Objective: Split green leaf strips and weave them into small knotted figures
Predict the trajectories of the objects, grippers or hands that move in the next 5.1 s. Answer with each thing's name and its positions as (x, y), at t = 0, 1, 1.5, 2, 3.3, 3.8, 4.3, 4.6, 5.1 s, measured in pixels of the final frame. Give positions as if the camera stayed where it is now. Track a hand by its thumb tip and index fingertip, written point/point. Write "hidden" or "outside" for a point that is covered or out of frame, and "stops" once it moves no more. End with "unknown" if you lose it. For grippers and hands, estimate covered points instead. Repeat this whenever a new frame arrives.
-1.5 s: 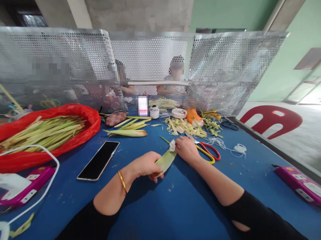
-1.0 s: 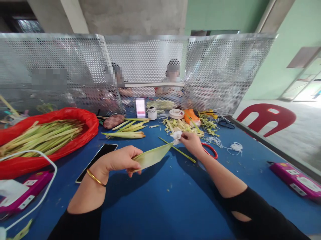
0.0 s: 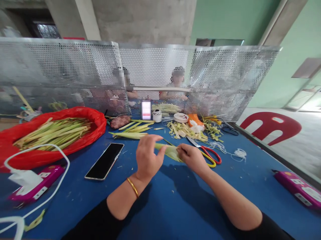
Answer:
broad green husk leaf: (171, 152) (161, 143) (154, 136) (162, 141) (161, 146) (157, 144) (152, 149) stops
red and yellow scissors: (207, 153) (201, 150) (186, 154) (186, 157) (186, 158) (191, 153) (201, 153) (200, 158) (200, 158)
small husk end piece: hidden hidden hidden hidden (166, 135) (171, 145) (171, 145) (171, 145) hidden
left hand: (165, 146)/(162, 140) (155, 144)/(156, 148) (148, 137)/(149, 139) (159, 142)/(160, 148) (161, 145)/(159, 153) (157, 144)/(155, 150) (157, 143)/(157, 146) (158, 144)/(158, 147) (159, 145)/(159, 148)
right hand: (178, 150)/(178, 155) (205, 153)/(201, 142) (185, 157)/(179, 150) (176, 158)/(175, 155) (175, 162)/(175, 157) (179, 154)/(178, 151) (204, 154)/(201, 149) (177, 143)/(174, 140) (177, 128)/(178, 125)

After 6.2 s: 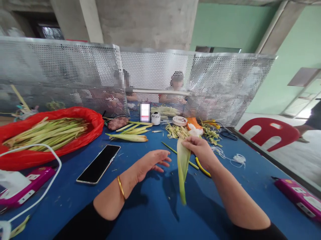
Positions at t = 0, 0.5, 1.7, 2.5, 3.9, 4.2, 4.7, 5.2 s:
broad green husk leaf: (183, 163) (167, 174) (164, 176) (167, 169) (163, 171) (167, 178) (170, 178) (170, 179)
left hand: (171, 155)/(172, 157) (167, 150)/(165, 155) (165, 150)/(164, 158) (163, 150)/(163, 156) (163, 149)/(164, 155) (169, 153)/(170, 160) (166, 154)/(169, 158) (165, 155)/(169, 159)
right hand: (181, 143)/(184, 144) (170, 155)/(173, 155) (166, 156)/(169, 159) (167, 156)/(167, 158) (173, 154)/(175, 158) (170, 151)/(169, 153) (168, 155)/(169, 157) (167, 157)/(169, 160)

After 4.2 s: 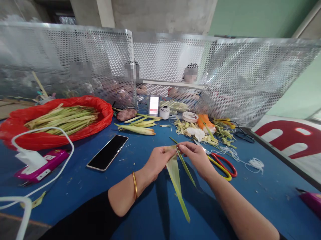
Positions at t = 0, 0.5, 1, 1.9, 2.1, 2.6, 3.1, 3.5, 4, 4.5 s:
broad green husk leaf: (174, 174) (177, 174) (177, 175) (173, 171) (175, 168) (175, 167) (265, 217) (178, 165) (171, 170) (175, 164)
left hand: (178, 149)/(178, 156) (175, 150)/(177, 153) (173, 151)/(177, 154) (174, 145)/(173, 153) (175, 147)/(175, 154) (166, 140)/(167, 146) (160, 136)/(160, 142) (177, 143)/(176, 151) (184, 155)/(184, 162) (186, 159)/(184, 165)
right hand: (179, 147)/(177, 148) (177, 150)/(177, 153) (176, 153)/(177, 156) (175, 152)/(176, 155) (177, 151)/(178, 155) (182, 166)/(176, 166) (249, 187)/(242, 190) (181, 148)/(183, 152) (181, 150)/(178, 150) (188, 144)/(188, 148)

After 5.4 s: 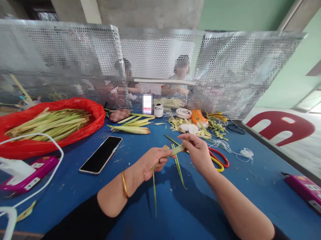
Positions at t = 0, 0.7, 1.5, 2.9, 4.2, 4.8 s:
broad green husk leaf: (175, 151) (170, 152) (164, 144) (168, 184) (158, 152) (160, 145)
left hand: (175, 149)/(174, 158) (172, 148)/(161, 155) (161, 136)/(158, 146) (148, 139)/(153, 139) (153, 135)/(157, 134) (154, 134)/(163, 133)
right hand: (184, 139)/(181, 136) (172, 153)/(174, 155) (171, 149)/(173, 159) (163, 173)/(154, 165) (164, 160)/(162, 165) (168, 154)/(172, 159)

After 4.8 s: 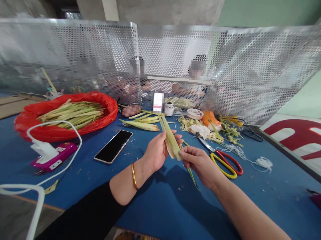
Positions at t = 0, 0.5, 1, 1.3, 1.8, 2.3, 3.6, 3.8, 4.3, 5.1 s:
broad green husk leaf: (171, 142) (171, 143) (171, 150) (165, 157) (167, 180) (161, 165) (170, 166) (169, 173) (167, 169) (164, 162)
narrow green leaf strip: (191, 175) (191, 175) (191, 175) (191, 175) (191, 175) (188, 166) (183, 165) (178, 161) (170, 171) hidden
left hand: (166, 131)/(175, 131) (168, 134)/(176, 135) (171, 135)/(177, 138) (166, 127)/(168, 132) (183, 139)/(185, 157) (173, 137)/(174, 144) (173, 138)/(177, 143) (175, 143)/(178, 147) (171, 142)/(173, 141) (165, 134)/(166, 134)
right hand: (179, 152)/(182, 158) (174, 155)/(179, 159) (170, 158)/(176, 167) (167, 165)/(175, 174) (187, 143)/(183, 141) (185, 160)/(190, 162) (185, 145)/(186, 150) (179, 150)/(180, 153) (177, 151)/(176, 152) (164, 167)/(163, 175)

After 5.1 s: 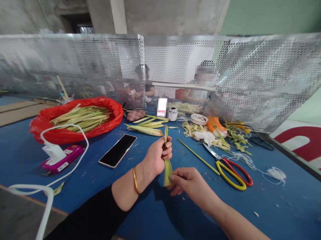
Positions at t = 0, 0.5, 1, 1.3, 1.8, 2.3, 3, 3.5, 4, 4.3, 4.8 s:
broad green husk leaf: (168, 168) (178, 169) (169, 191) (168, 175) (171, 172) (171, 166) (171, 168) (170, 170) (170, 168) (165, 167) (156, 171)
long thin rolled green leaf: (199, 157) (199, 157) (199, 157) (191, 149) (180, 162) (169, 156) (169, 153) (169, 154) (168, 150) (173, 148) (184, 142)
left hand: (169, 139)/(170, 139) (189, 150)/(191, 162) (196, 153)/(196, 168) (177, 143)/(178, 149) (169, 147)/(172, 147) (167, 141)/(169, 140) (170, 142)/(172, 141) (171, 141)/(172, 142) (167, 142)/(169, 142) (159, 143)/(162, 143) (184, 176)/(183, 177)
right hand: (168, 174)/(167, 182) (190, 152)/(192, 156) (195, 149)/(194, 152) (199, 153)/(199, 153) (180, 162)/(182, 166) (173, 179)/(175, 180) (172, 175)/(174, 180) (170, 169)/(168, 181) (167, 172)/(173, 182) (180, 156)/(180, 165) (186, 138)/(185, 137)

